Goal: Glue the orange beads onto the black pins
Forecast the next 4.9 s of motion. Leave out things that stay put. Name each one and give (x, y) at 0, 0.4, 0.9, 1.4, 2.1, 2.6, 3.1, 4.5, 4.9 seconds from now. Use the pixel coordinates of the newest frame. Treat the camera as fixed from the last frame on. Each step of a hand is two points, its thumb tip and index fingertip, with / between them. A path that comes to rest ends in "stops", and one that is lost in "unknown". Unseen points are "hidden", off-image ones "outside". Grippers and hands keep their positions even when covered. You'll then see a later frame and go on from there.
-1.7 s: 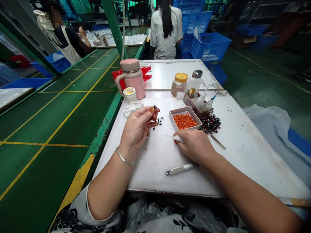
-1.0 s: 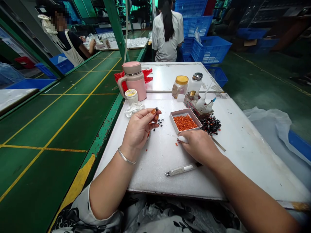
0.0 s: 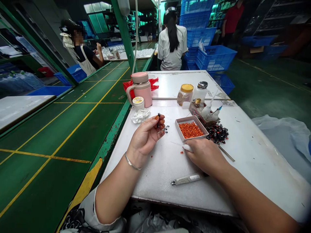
white glue bottle with thin nozzle: (188, 148) (169, 154) (154, 158) (175, 140) (194, 135) (197, 135) (197, 134) (203, 132) (202, 134)
small black pin: (159, 115) (144, 108) (122, 103) (141, 108) (179, 136) (180, 135) (179, 135) (183, 136) (183, 135)
left hand: (159, 118)/(161, 117) (145, 109)/(147, 109) (125, 102)/(126, 102) (143, 110)/(144, 109) (181, 135)/(181, 142) (180, 134)/(182, 139) (180, 134)/(182, 140) (183, 136)/(184, 141) (181, 136)/(183, 142)
right hand: (189, 148)/(188, 151) (164, 154)/(160, 155) (157, 157)/(155, 159) (167, 144)/(167, 148) (179, 134)/(178, 137) (180, 136)/(181, 139) (180, 135)/(180, 137) (185, 132)/(186, 137) (184, 133)/(186, 138)

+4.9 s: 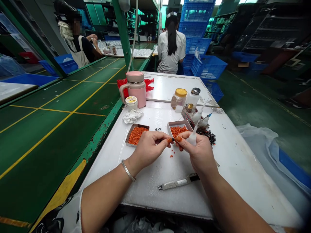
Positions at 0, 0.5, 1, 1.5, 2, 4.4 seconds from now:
left hand: (172, 140)/(173, 146) (169, 140)/(173, 145) (168, 140)/(170, 143) (168, 138)/(171, 143) (168, 138)/(173, 142) (173, 140)/(171, 140)
right hand: (175, 137)/(177, 142) (174, 136)/(176, 143) (173, 138)/(176, 145) (177, 135)/(175, 136) (175, 138)/(173, 142) (174, 137)/(174, 137)

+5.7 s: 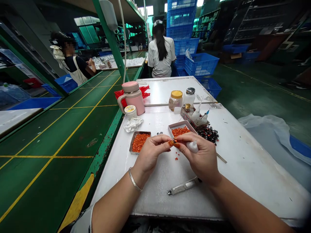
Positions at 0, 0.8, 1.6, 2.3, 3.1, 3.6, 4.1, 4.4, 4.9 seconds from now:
white glue bottle with thin nozzle: (193, 146) (188, 146) (185, 148) (193, 145) (200, 138) (199, 132) (205, 134) (208, 136) (208, 136)
small black pin: (174, 141) (170, 141) (174, 143) (174, 140) (170, 138) (164, 135) (167, 137) stops
left hand: (175, 142)/(175, 143) (172, 140)/(168, 138) (175, 142)/(174, 143) (174, 142)/(176, 142) (171, 141)/(168, 139) (167, 138)/(163, 136) (168, 140)/(167, 139) stops
right hand: (175, 143)/(174, 139) (172, 142)/(171, 143) (178, 145)/(172, 143) (176, 142)/(174, 139) (185, 137)/(184, 133) (198, 131)/(197, 122) unknown

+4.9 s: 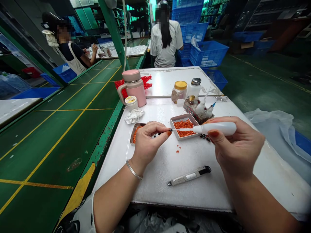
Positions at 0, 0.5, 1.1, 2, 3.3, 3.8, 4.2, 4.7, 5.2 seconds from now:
white glue bottle with thin nozzle: (214, 129) (214, 129) (214, 129) (214, 129) (225, 113) (187, 144) (183, 144) (186, 142) (193, 137)
small black pin: (171, 130) (171, 130) (171, 130) (171, 130) (169, 129) (156, 119) (155, 119) (158, 120) (169, 129)
left hand: (172, 132)/(171, 133) (171, 132)/(171, 133) (171, 132)/(171, 133) (171, 132)/(171, 133) (170, 132)/(170, 132) (157, 122)/(155, 120) (157, 122)/(155, 120) (159, 123)/(158, 122) (168, 131)/(168, 131)
right hand: (207, 128)/(209, 125) (207, 128)/(208, 125) (206, 128)/(209, 125) (207, 128)/(209, 125) (221, 113)/(226, 109) (185, 145)/(183, 148) (185, 146)/(184, 149) (189, 146)/(184, 145) (185, 139)/(187, 144)

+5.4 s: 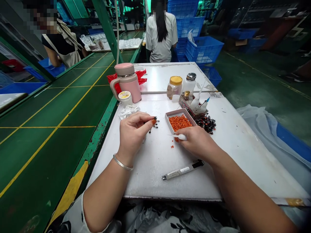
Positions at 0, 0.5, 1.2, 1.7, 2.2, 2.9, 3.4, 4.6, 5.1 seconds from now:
white glue bottle with thin nozzle: (182, 137) (186, 135) (183, 136) (188, 128) (192, 124) (197, 121) (196, 123) (192, 128) (188, 129)
small black pin: (155, 118) (153, 117) (155, 118) (162, 123) (166, 126) (166, 127) (170, 130) (173, 133) (171, 132)
left hand: (157, 121)/(156, 120) (155, 120)/(154, 119) (156, 121)/(156, 120) (162, 126)/(162, 126) (167, 130)/(166, 130) (167, 130)/(167, 131) (170, 132)/(170, 133) stops
right hand: (179, 138)/(176, 139) (187, 135)/(181, 134) (186, 138)/(185, 140) (180, 135)/(180, 137) (178, 131)/(179, 130) (181, 125)/(181, 126) (180, 129)/(178, 126) (177, 133)/(179, 136) (176, 135)/(177, 137)

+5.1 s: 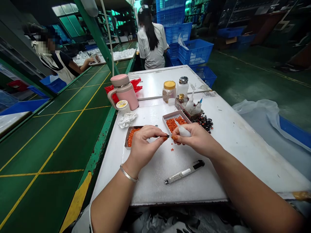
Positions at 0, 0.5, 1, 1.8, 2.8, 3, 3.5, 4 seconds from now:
right hand: (173, 138)/(174, 141) (174, 134)/(175, 135) (172, 132)/(175, 135) (171, 136)/(175, 140) (170, 136)/(173, 140) (170, 136)/(172, 139) (168, 134)/(172, 137) (170, 133)/(171, 137)

